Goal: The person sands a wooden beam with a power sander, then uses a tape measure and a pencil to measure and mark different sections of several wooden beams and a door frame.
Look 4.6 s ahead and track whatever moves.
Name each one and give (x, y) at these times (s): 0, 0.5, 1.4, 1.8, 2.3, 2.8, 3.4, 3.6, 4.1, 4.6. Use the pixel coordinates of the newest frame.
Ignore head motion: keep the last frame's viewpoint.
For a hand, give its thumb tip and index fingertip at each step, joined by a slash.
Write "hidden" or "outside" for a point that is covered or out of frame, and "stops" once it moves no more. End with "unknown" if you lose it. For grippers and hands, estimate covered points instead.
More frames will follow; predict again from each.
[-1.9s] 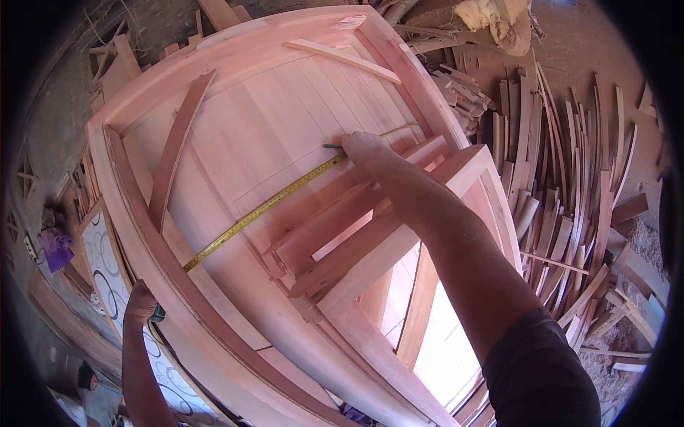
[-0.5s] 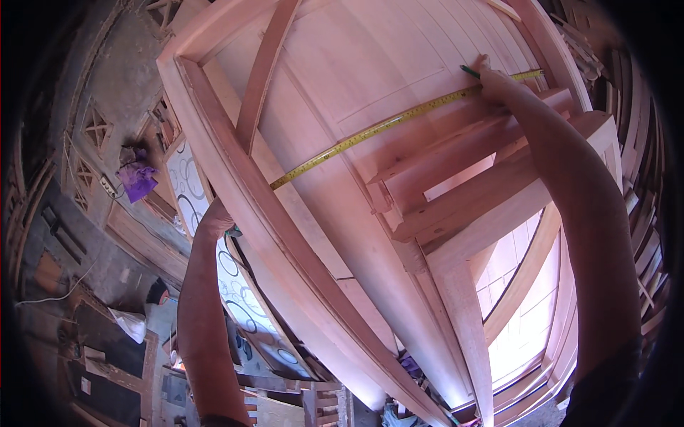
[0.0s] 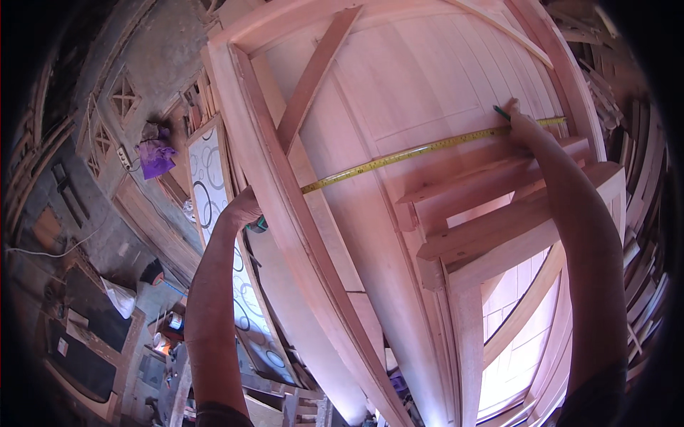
green tape measure with yellow blade: (390, 159) (398, 157) (400, 158) (420, 150) (418, 151) (402, 158) (400, 159) (397, 158) (395, 159) (401, 156)

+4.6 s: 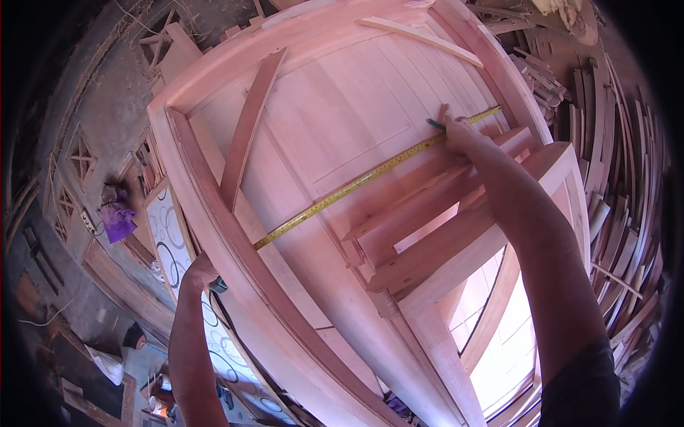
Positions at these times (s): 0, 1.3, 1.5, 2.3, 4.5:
green tape measure with yellow blade: (342, 192) (354, 180) (351, 183) (336, 193) (337, 191)
right hand: (449, 137)/(446, 104) (432, 136)/(451, 120) (433, 138)/(450, 120) stops

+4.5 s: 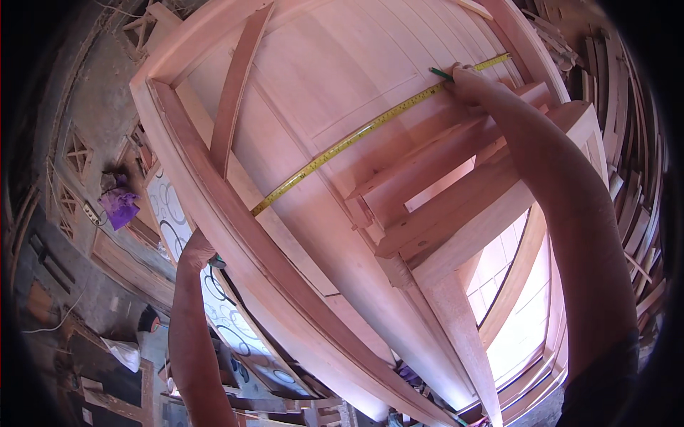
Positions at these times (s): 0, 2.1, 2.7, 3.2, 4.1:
green tape measure with yellow blade: (342, 144) hidden outside hidden hidden
green pencil: (440, 74) outside hidden hidden hidden
left hand: (234, 230)/(232, 217) outside outside unknown
right hand: (447, 84)/(457, 72) outside/(448, 423) outside unknown

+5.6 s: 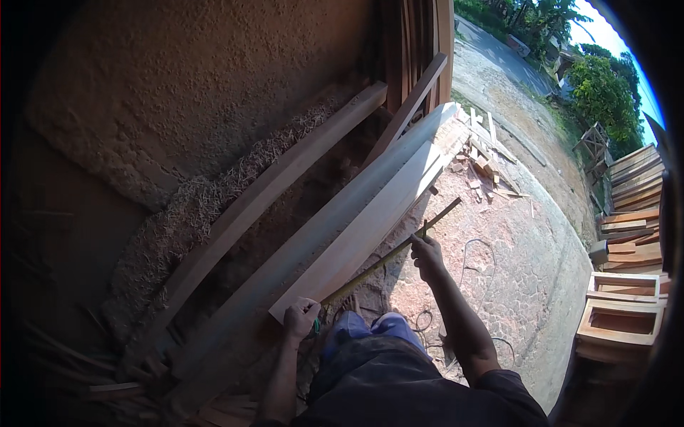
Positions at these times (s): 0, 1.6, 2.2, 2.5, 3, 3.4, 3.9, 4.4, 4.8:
green tape measure with yellow blade: (374, 267) (372, 227) (362, 228) (365, 230) (365, 230) (364, 232) (364, 231) (365, 235) (370, 230)
green pencil: (424, 230) (422, 162) (424, 161) (420, 161) (416, 161) (416, 164) (416, 164) (413, 165) (420, 163)
left hand: (318, 306)/(316, 307) (329, 276)/(323, 284) (330, 272)/(322, 280) (331, 271)/(322, 277) (330, 270)/(321, 277) (329, 272)/(321, 279) (331, 272)/(321, 278) (330, 277)/(323, 284) (330, 278)/(322, 287)
right hand: (413, 235)/(413, 241) (418, 172)/(420, 174) (416, 169)/(419, 175) (417, 168)/(415, 181) (417, 167)/(411, 181) (412, 168)/(410, 179) (410, 171)/(412, 178) (412, 173)/(416, 177) (416, 171)/(420, 175)

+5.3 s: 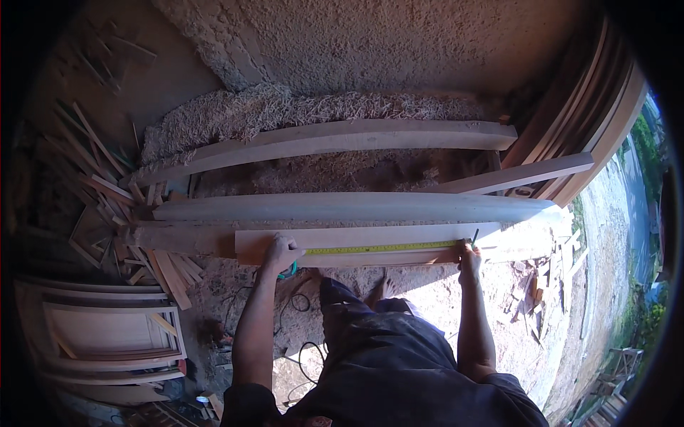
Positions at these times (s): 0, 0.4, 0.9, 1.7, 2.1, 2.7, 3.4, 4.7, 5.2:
green tape measure with yellow blade: (372, 249) (371, 248) (372, 249) (377, 247) (379, 246) (379, 246) (391, 246) (383, 246) (384, 245)
green pencil: (474, 236) (474, 235) (483, 240) (491, 242) (491, 245) (491, 241) (487, 245) (498, 241) (498, 241)
right hand: (465, 240)/(463, 246) (465, 240)/(463, 245) (472, 239)/(471, 244) (480, 239)/(474, 244) (483, 237)/(476, 244) (482, 237)/(480, 240) (478, 242)/(475, 246) (489, 239)/(486, 240) (489, 239)/(486, 239)

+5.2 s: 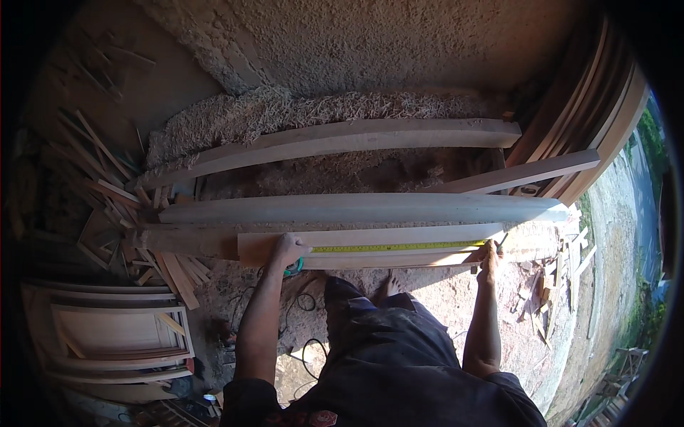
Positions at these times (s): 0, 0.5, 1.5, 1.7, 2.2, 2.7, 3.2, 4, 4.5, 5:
green tape measure with yellow blade: (385, 247) (383, 247) (389, 246) (389, 246) (392, 247) (389, 248) (390, 247) (349, 258) (352, 268) (361, 269)
green pencil: (501, 242) (502, 242) (512, 262) (506, 254) (503, 250) (503, 249) (515, 251) (495, 277) (490, 268) (490, 267)
left hand: (309, 250)/(299, 251) (310, 250)/(299, 252) (300, 250)/(291, 252) (301, 250)/(290, 252) (302, 250)/(290, 252) (302, 250)/(289, 253) (301, 251)/(290, 253) (278, 252)/(272, 253) (281, 255)/(275, 254) (287, 255)/(280, 255)
right hand: (492, 240)/(489, 240) (493, 240)/(489, 242) (510, 245)/(499, 244) (496, 242)/(496, 243) (493, 241)/(494, 242) (491, 243)/(494, 241) (501, 240)/(500, 238) (492, 254)/(493, 256) (484, 250)/(489, 250) (482, 249)/(486, 252)

